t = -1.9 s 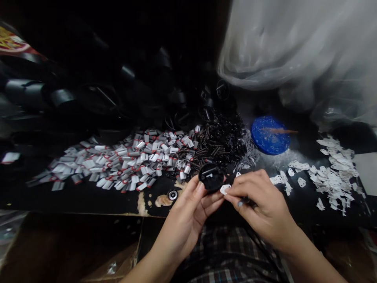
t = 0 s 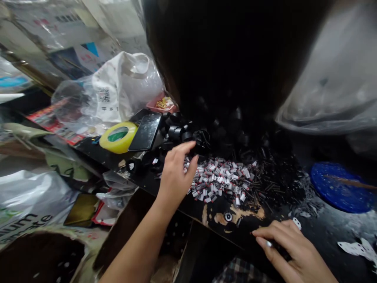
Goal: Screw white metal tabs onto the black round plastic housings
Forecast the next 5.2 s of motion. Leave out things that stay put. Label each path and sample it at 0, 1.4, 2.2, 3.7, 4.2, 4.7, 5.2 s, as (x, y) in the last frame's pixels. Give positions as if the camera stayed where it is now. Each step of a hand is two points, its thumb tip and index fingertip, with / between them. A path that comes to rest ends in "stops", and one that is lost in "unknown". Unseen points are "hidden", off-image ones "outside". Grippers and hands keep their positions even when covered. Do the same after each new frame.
black round plastic housing: hidden (227, 195) (235, 200) (256, 219) (255, 206) (260, 208) (273, 213)
small screwdriver: (276, 248) (261, 192) (250, 174) (320, 217) (361, 185) (374, 199) (325, 218)
white and red insert: hidden hidden hidden (293, 202) (344, 180) (335, 186) (290, 207)
left hand: (198, 160)/(197, 143) (227, 196)/(226, 187) (233, 201)/(231, 190) (253, 215)/(251, 202) (254, 206)/(251, 195) (262, 204)/(259, 196) (270, 208)/(276, 205)
right hand: (260, 238)/(254, 238) (250, 191)/(247, 187) (250, 174)/(245, 170) (304, 203)/(306, 203) (347, 182)/(349, 183) (343, 188)/(343, 192) (297, 207)/(298, 210)

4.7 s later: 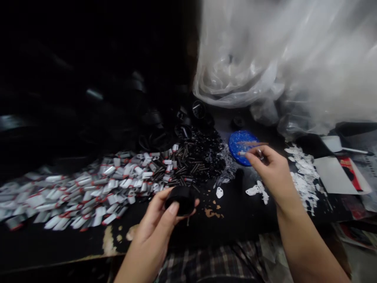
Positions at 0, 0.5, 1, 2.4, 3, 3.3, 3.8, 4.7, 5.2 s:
black round plastic housing: (180, 201) (192, 202) (195, 216) (183, 208) (187, 219) (187, 220) (179, 218) (187, 204) (187, 201)
small screwdriver: (262, 156) (232, 190) (229, 215) (223, 216) (215, 223) (212, 228) (208, 222) (218, 200) (220, 209)
white and red insert: (243, 153) (205, 191) (204, 210) hidden hidden hidden hidden hidden hidden
left hand: (180, 197)/(181, 187) (188, 198)/(196, 191) (190, 213)/(197, 202) (179, 207)/(184, 199) (183, 212)/(190, 200) (184, 211)/(194, 200) (175, 212)/(183, 198) (182, 204)/(186, 192) (183, 208)/(186, 192)
right hand: (246, 154)/(248, 157) (211, 188)/(213, 190) (208, 222)/(204, 211) (202, 209)/(197, 205) (198, 218)/(197, 218) (198, 221)/(194, 219) (198, 228)/(188, 222) (209, 197)/(208, 200) (206, 204)/(204, 209)

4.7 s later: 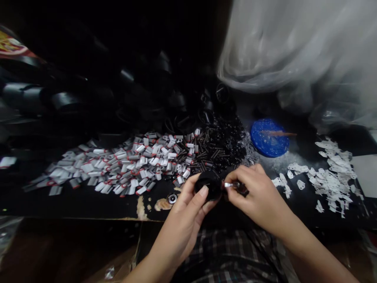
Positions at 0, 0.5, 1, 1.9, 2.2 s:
black round plastic housing: (209, 186) (208, 183) (218, 189) (205, 179) (207, 179)
small screwdriver: (238, 186) (243, 194) (233, 200) (234, 196) (229, 206)
left hand: (204, 185)/(207, 175) (205, 189)/(207, 175) (220, 201)/(220, 190) (201, 186)/(208, 178) (203, 186)/(208, 177)
right hand: (229, 183)/(228, 185) (227, 188)/(226, 192) (225, 192)/(223, 198) (224, 197)/(222, 198) (226, 198)/(220, 199)

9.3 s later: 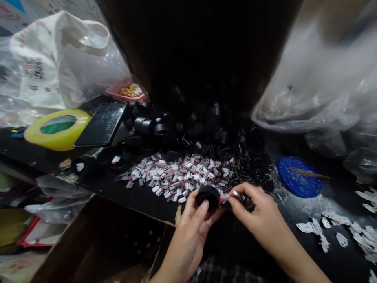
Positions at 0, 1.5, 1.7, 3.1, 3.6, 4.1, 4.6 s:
black round plastic housing: (207, 198) (226, 211) (227, 212) hidden (256, 205) (259, 214) (242, 223)
small screwdriver: (243, 200) (264, 221) (266, 222) (322, 186) (303, 208) (300, 220) (279, 218)
white and red insert: (223, 200) (241, 210) (244, 210) (297, 179) (276, 203) (273, 212) hidden
left hand: (206, 198)/(208, 188) (223, 212)/(222, 201) (224, 213)/(222, 201) unknown
right hand: (230, 196)/(230, 196) (253, 216)/(247, 214) (253, 216)/(246, 208) (303, 179)/(303, 183) (282, 202)/(283, 205) (280, 219)/(275, 211) (263, 213)/(257, 214)

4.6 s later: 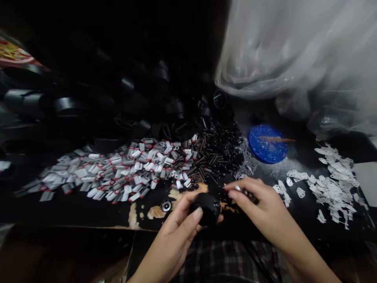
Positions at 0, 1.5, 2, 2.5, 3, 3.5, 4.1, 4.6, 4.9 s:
black round plastic housing: (205, 209) (204, 206) (205, 213) (195, 204) (201, 206) (206, 206) (206, 196) (220, 194) (222, 195)
small screwdriver: (246, 193) (239, 208) (243, 219) (235, 211) (238, 216) (249, 185) (243, 202) (242, 213) (240, 217)
left hand: (203, 205)/(208, 196) (199, 202)/(205, 192) (203, 205)/(209, 200) (195, 195)/(200, 187) (196, 206)/(202, 198) (199, 204)/(202, 191) (202, 193)/(206, 181) (216, 205)/(218, 190) (218, 206)/(220, 193)
right hand: (230, 192)/(225, 194) (221, 207)/(219, 207) (222, 218)/(221, 219) (227, 216)/(218, 207) (228, 221)/(218, 216) (242, 185)/(241, 188) (229, 198)/(228, 203) (229, 201)/(224, 204) (227, 201)/(227, 207)

